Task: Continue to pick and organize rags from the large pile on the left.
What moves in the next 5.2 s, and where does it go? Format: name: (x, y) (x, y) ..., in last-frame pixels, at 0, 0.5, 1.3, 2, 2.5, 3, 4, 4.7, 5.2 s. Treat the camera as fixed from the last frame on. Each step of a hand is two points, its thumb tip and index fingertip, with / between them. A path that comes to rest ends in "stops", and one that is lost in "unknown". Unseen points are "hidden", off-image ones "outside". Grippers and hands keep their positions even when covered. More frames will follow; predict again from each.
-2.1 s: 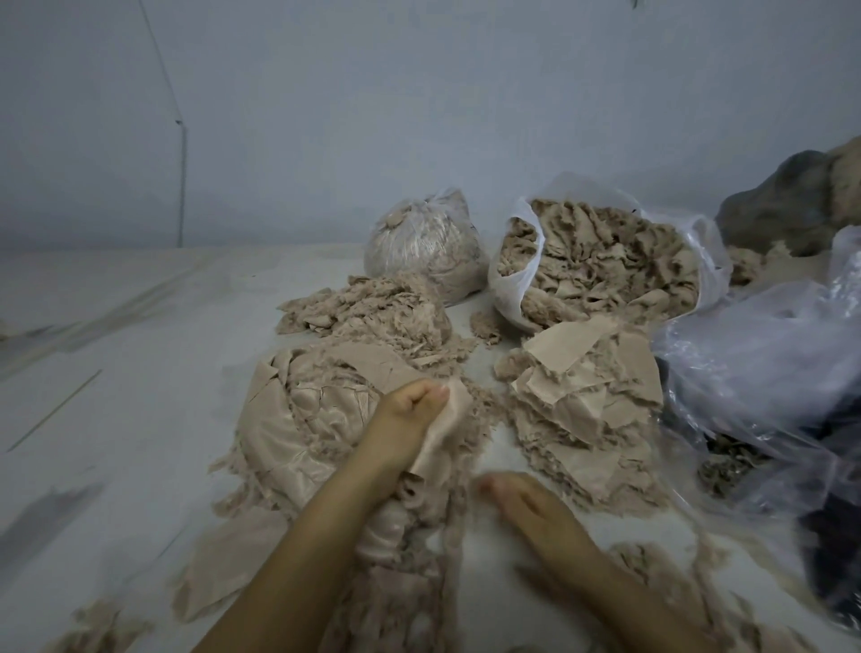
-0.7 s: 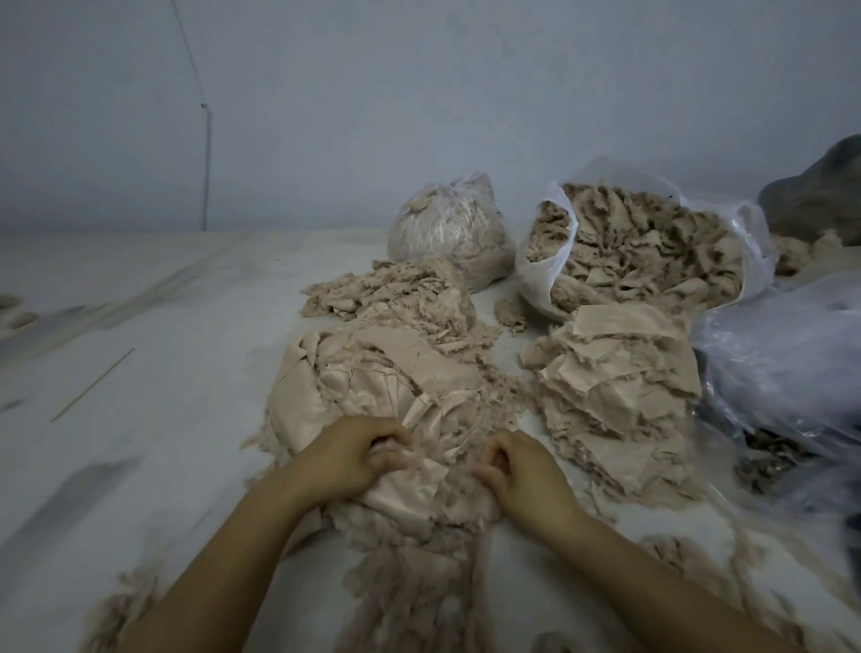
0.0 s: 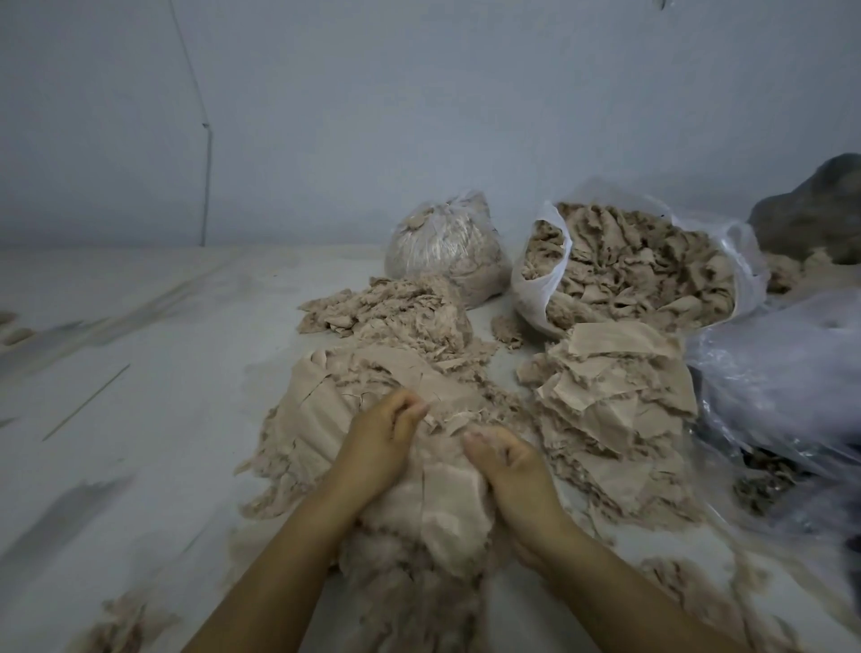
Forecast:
beige satin rag: (448, 501) (470, 495) (448, 497) (478, 456) (491, 463) (462, 445) (510, 391) (610, 354) (610, 354)
beige satin rag: hidden hidden hidden hidden (459, 544) (459, 544) (459, 544) (499, 470) (508, 481)
left hand: (418, 400)/(419, 421) (474, 453)/(469, 463) (460, 480)/(450, 476) (469, 413)/(494, 445) (461, 422)/(455, 452) (450, 397)/(439, 423) (434, 394)/(433, 422) (395, 376)/(407, 400) (470, 419)/(477, 438)
right hand: (458, 432)/(454, 445) (459, 452)/(467, 438) (518, 442)/(534, 477) (489, 412)/(475, 424) (507, 427)/(499, 455) (520, 456)/(501, 492) (530, 359)/(527, 351) (499, 430)/(485, 435) (502, 435)/(492, 433)

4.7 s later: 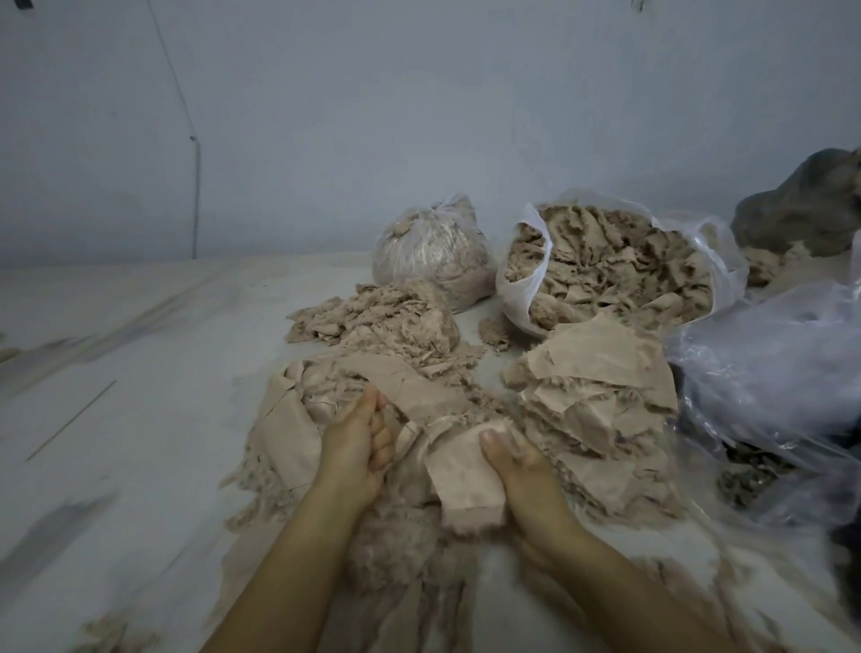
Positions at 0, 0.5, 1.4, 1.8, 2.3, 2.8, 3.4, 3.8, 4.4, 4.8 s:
beige satin rag: (468, 474) (481, 485) (563, 357) (581, 368) stops
beige satin rag: hidden hidden hidden (352, 482) (406, 519) (447, 509) (449, 497) (471, 528) (524, 513) (513, 522)
left hand: (375, 382)/(386, 406) (450, 423)/(456, 442) (387, 459)/(401, 470) (340, 425)/(328, 450) (479, 417)/(471, 431) (443, 418)/(431, 438) (444, 415)/(418, 438) (472, 425)/(480, 425) (488, 422)/(483, 454) (487, 431)/(491, 453)
right hand: (479, 433)/(465, 439) (481, 438)/(472, 436) (550, 340)/(565, 314) (390, 551)/(391, 506) (454, 443)/(446, 455) (482, 440)/(493, 469) (475, 451)/(470, 469) (463, 478)/(468, 491) (496, 453)/(481, 471) (486, 468)/(486, 490)

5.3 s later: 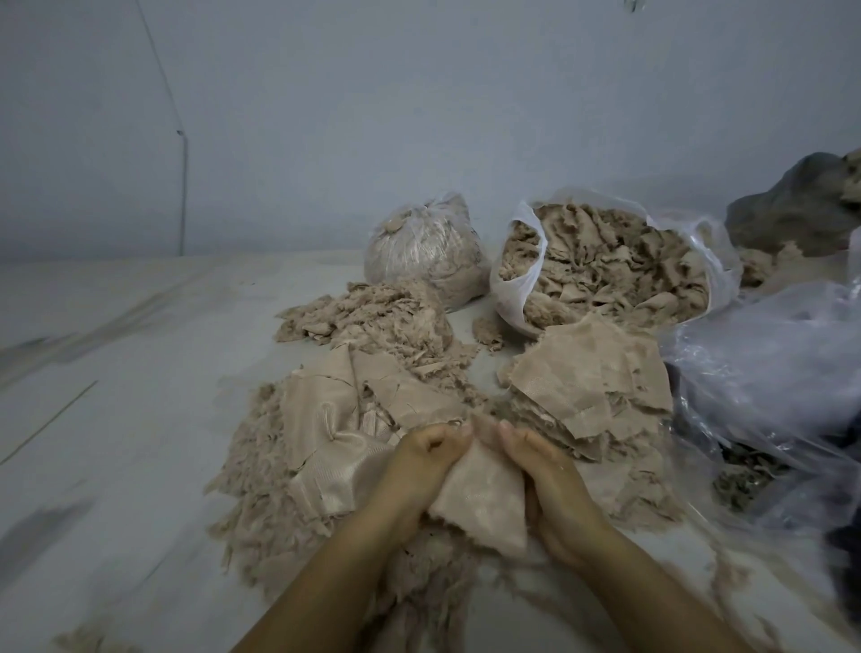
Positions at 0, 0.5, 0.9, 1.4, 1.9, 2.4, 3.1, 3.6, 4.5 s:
beige satin rag: (482, 491) (469, 482) (474, 439) (479, 430) (482, 425) (555, 360) (621, 352) stops
beige satin rag: (339, 474) (339, 474) (339, 474) (339, 474) (339, 474) (349, 474) (360, 475) (449, 423) (377, 582)
left hand: (476, 427)/(487, 449) (442, 417)/(455, 445) (463, 417)/(494, 441) (435, 411)/(454, 434) (448, 391)/(463, 405) (423, 387)/(434, 400) (340, 419)/(313, 413) (360, 414)/(342, 404) (418, 415)/(422, 429)
right hand: (491, 428)/(478, 442) (480, 440)/(473, 441) (496, 410)/(491, 404) (510, 401)/(509, 418) (507, 397)/(508, 424) (560, 347)/(567, 310) (469, 387)/(465, 387) (489, 367)/(481, 384) (424, 508)/(421, 516)

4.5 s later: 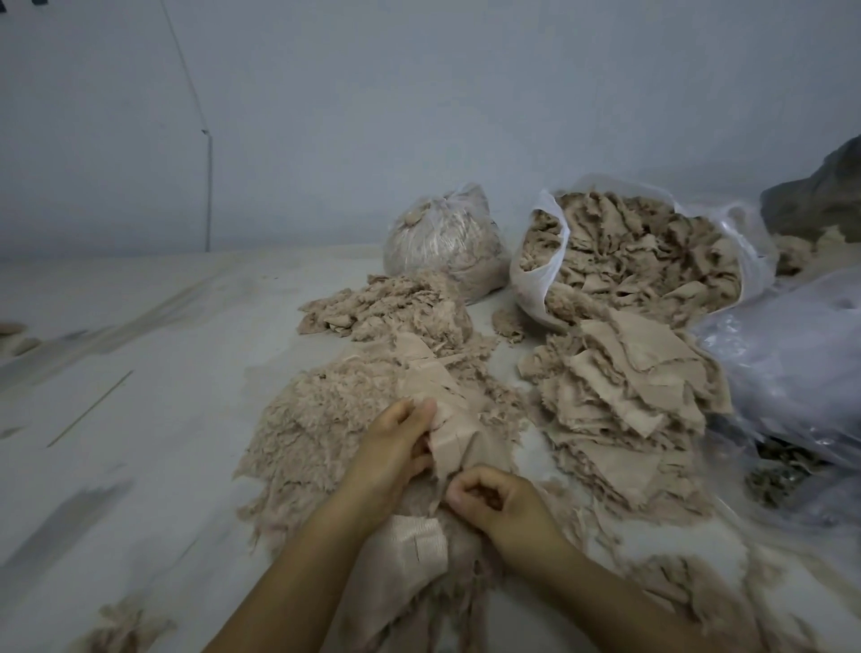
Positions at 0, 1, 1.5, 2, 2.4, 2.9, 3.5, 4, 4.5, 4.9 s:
beige satin rag: (401, 563) (428, 547) (499, 482) (460, 462) (478, 456) (481, 459) (520, 439) (559, 353) (618, 339) (618, 339)
left hand: (440, 402)/(444, 417) (439, 423)/(448, 420) (507, 412)/(484, 405) (441, 385)/(442, 418) (455, 374)/(485, 413) (431, 398)/(445, 429) (404, 379)/(421, 416) (423, 377)/(417, 426) (444, 418)/(439, 438) (404, 398)/(407, 403)
right hand: (447, 494)/(443, 501) (437, 498)/(449, 505) (486, 403)/(473, 412) (525, 433)/(528, 481) (490, 399)/(490, 403) (522, 403)/(508, 426) (510, 400)/(507, 411) (573, 309)/(564, 335) (439, 475)/(462, 448) (449, 495)/(455, 498)

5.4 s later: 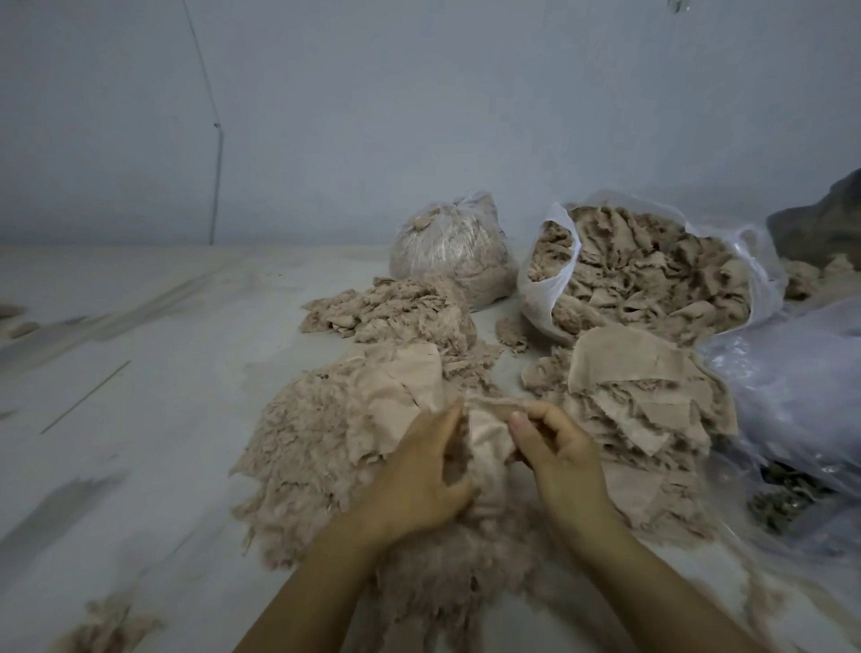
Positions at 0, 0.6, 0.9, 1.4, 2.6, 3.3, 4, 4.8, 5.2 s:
beige satin rag: (488, 447) (505, 422) (524, 450) (541, 439) (620, 368) (645, 366) stops
beige satin rag: (387, 415) (387, 415) (387, 415) (387, 415) (432, 408) (457, 462) (454, 430) (486, 468) (488, 471)
left hand: (480, 465)/(474, 401) (489, 464)/(499, 467) (495, 426)/(468, 398) (418, 376)/(433, 389) (407, 398)/(401, 371) (459, 460)/(474, 437) (414, 408)/(420, 399) (479, 415)/(494, 425) (469, 415)/(469, 450)
right hand: (508, 415)/(501, 418) (528, 354)/(530, 362) (504, 372)/(508, 395) (516, 367)/(518, 379) (616, 311)/(624, 315) (468, 407)/(472, 420) (491, 428)/(501, 449) (495, 415)/(481, 422) (504, 399)/(503, 420)

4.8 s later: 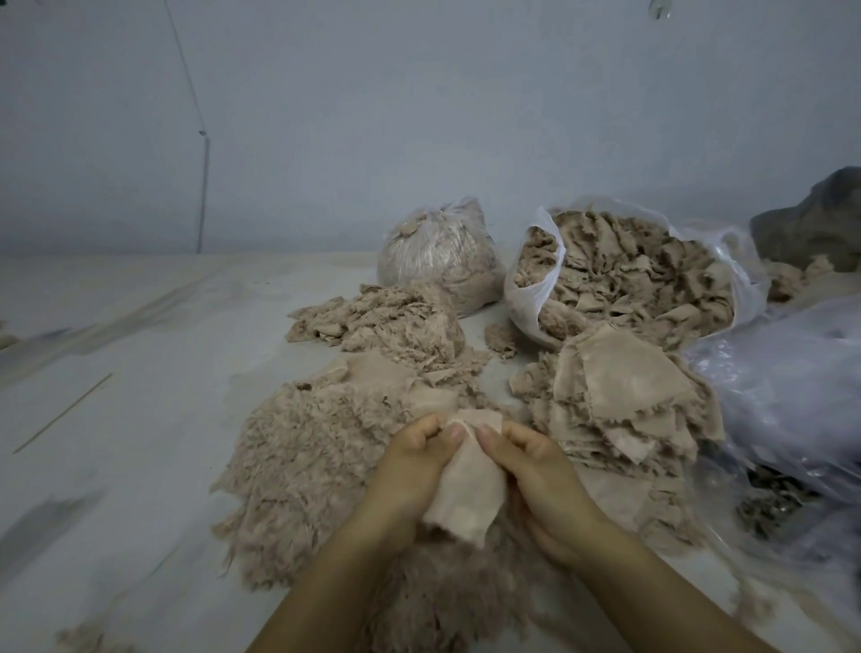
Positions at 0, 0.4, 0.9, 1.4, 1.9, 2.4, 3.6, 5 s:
beige satin rag: (468, 481) (472, 484) (591, 370) (625, 375) (625, 375) (625, 375) hidden hidden
bunch of frayed beige rags: hidden hidden (453, 443) (442, 421) (462, 452) (422, 549) (641, 369) (617, 376)
left hand: (463, 426)/(478, 435) (453, 425)/(452, 461) (420, 385)/(383, 370) (387, 445)/(390, 417) (413, 436)/(416, 449) (412, 517)/(380, 530) (441, 434)/(428, 448) (438, 424)/(435, 436)
right hand: (479, 426)/(465, 432) (488, 408)/(487, 430) (557, 349)/(559, 355) (504, 406)/(502, 419) (492, 389)/(491, 397) (431, 531)/(442, 527) (579, 379)/(572, 371) (452, 490)/(439, 491)

